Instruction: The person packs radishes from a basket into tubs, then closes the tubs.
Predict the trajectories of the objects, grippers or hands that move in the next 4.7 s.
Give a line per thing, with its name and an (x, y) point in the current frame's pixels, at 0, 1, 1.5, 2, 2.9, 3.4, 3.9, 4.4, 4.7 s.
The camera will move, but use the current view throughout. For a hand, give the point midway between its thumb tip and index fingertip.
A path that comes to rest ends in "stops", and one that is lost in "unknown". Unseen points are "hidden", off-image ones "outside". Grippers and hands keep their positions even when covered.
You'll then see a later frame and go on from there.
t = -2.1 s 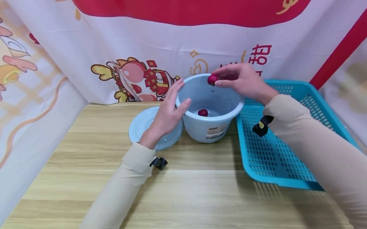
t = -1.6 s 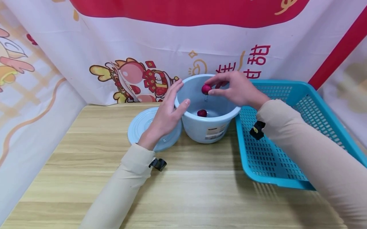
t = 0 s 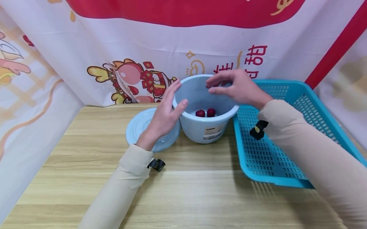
small red radish: hidden (285, 114) (279, 112) (273, 109) (267, 104) (263, 101) (255, 93) (247, 77) (240, 70)
right hand: (205, 87) (262, 101) (264, 103) (268, 104) unknown

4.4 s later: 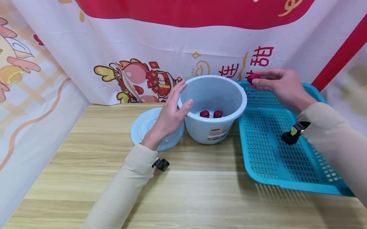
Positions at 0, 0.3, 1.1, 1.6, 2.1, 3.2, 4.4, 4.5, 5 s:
small red radish: (253, 78) (247, 71) (216, 76) (209, 84) (209, 88) hidden hidden hidden hidden
right hand: (250, 77) (244, 70) (213, 75) (207, 84) (207, 88) (209, 88) (169, 75) (162, 78) (132, 83)

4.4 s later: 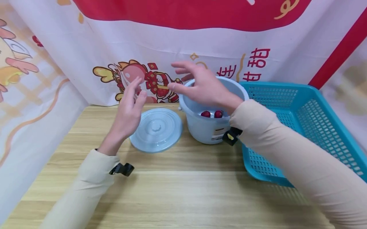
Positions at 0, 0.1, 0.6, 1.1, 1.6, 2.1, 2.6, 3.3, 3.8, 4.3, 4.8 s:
light blue round tub lid: (156, 130) (156, 130) (156, 130) (156, 130) (156, 130) (156, 129) (155, 129) (151, 126) (135, 115) (130, 99) (153, 86)
left hand: (142, 84) (137, 87) (131, 98) (131, 108) (137, 119) (137, 122) (137, 118) (126, 116) (106, 106) (102, 90) (124, 75)
right hand: (168, 76) (160, 79) (131, 84) (136, 98) (145, 117) (149, 125) (149, 122) (150, 118) (150, 103) (145, 88) (162, 75)

